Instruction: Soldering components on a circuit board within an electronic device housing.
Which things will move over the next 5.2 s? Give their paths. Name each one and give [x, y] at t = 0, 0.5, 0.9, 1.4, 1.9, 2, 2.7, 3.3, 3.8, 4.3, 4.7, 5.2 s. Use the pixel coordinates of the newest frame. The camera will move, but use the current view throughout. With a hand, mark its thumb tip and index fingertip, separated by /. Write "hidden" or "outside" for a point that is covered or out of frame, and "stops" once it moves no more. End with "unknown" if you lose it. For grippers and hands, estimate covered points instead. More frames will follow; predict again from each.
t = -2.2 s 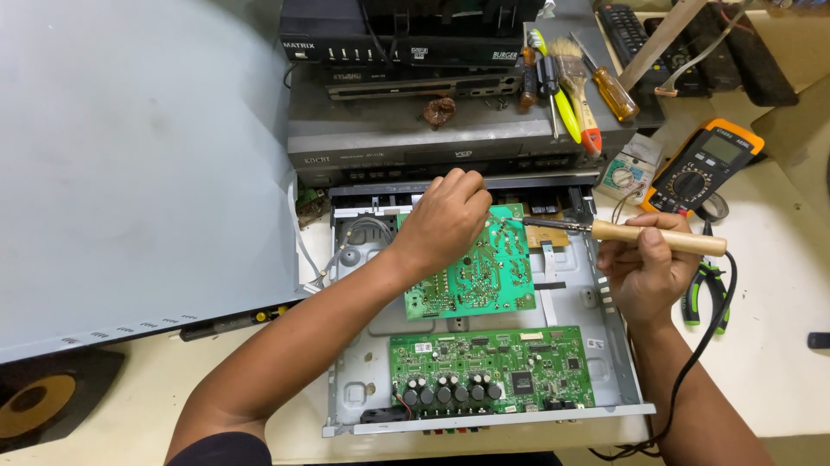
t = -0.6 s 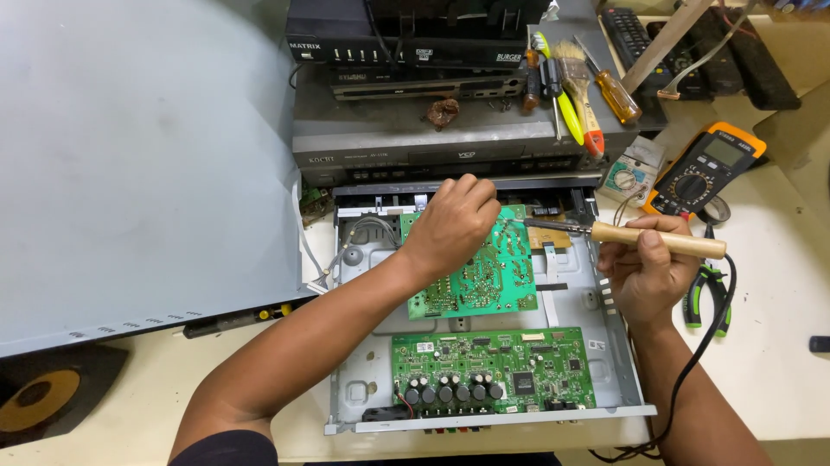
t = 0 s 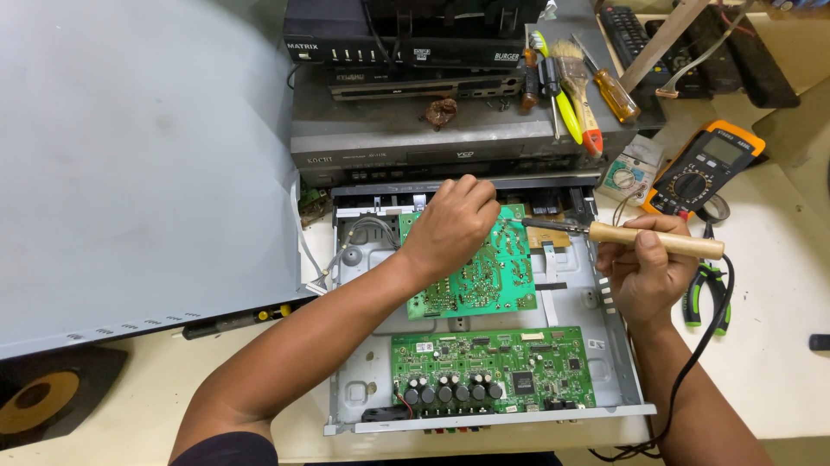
wooden-handled soldering iron: [620, 234] [619, 236] [620, 237] [619, 237] [620, 238] [620, 238] [620, 238] [636, 235] [640, 235] [643, 232] [646, 227] [630, 232]
solder wire: [504, 217] [504, 217] [504, 216] [505, 217] [504, 217] [504, 217] [503, 217] [481, 197] [384, 242] [350, 246] [368, 248] [380, 252]
left hand: [482, 203]/[480, 219] [484, 204]/[480, 220] [485, 205]/[481, 219] [484, 204]/[481, 220] [485, 204]/[481, 219] [485, 203]/[481, 219] [482, 202]/[480, 217] [477, 195]/[467, 196] [384, 240]/[382, 237] [348, 242]/[348, 241] [369, 245]/[368, 245] [384, 249]/[378, 253]
right hand: [642, 232]/[632, 227] [641, 235]/[633, 229] [644, 238]/[636, 230] [641, 237]/[634, 231] [644, 239]/[634, 231] [643, 239]/[634, 231] [644, 239]/[636, 231] [668, 239]/[659, 232] [675, 240]/[662, 231] [683, 236]/[667, 226] [687, 230]/[669, 225] [663, 234]/[649, 227]

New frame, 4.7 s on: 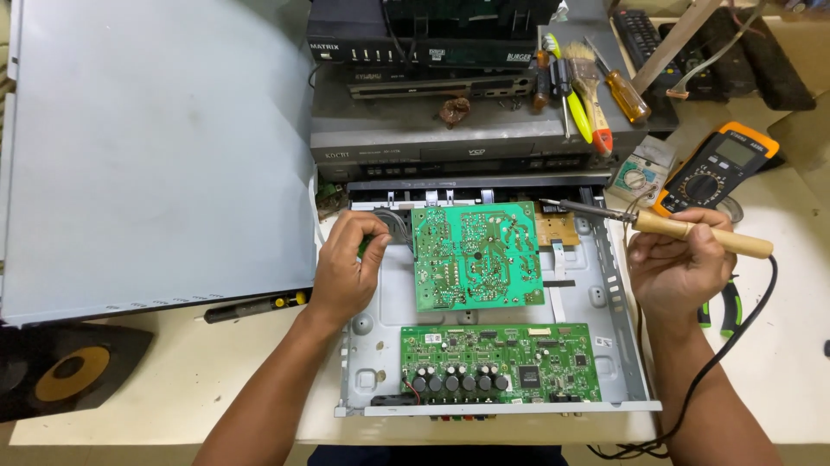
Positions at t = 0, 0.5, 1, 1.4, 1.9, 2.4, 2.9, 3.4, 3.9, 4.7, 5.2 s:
wooden-handled soldering iron: [656, 224] [640, 229] [634, 232] [632, 231] [625, 230] [626, 232] [620, 231] [554, 215] [539, 221] stops
solder wire: [384, 238] [395, 243] [388, 247] [387, 247] [398, 242] [420, 210] [414, 215] [414, 212] [420, 211] stops
left hand: [385, 235]/[383, 236] [398, 240]/[392, 244] [388, 249]/[389, 250] [385, 253]/[384, 253] [395, 241]/[394, 243] [413, 212]/[414, 210] [406, 217]/[403, 218] [404, 215]/[405, 217] stops
right hand: [697, 227]/[679, 222] [673, 231]/[659, 224] [666, 232]/[653, 226] [662, 232]/[648, 226] [658, 233]/[644, 224] [656, 233]/[643, 225] [648, 236]/[635, 223] [579, 223]/[561, 204] [555, 230]/[543, 208] stops

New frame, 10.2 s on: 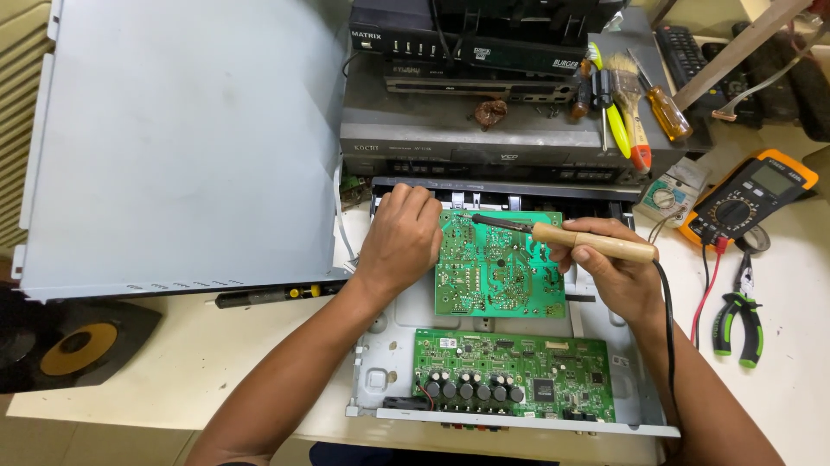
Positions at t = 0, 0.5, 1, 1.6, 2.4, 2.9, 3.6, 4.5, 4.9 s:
left hand: [427, 218]/[434, 214] [429, 219]/[434, 217] [428, 219]/[434, 218] [429, 220]/[434, 219] [430, 218]/[434, 220] [431, 215]/[435, 217] [430, 215]/[434, 213] [437, 212]/[442, 216] [443, 210]/[444, 215]

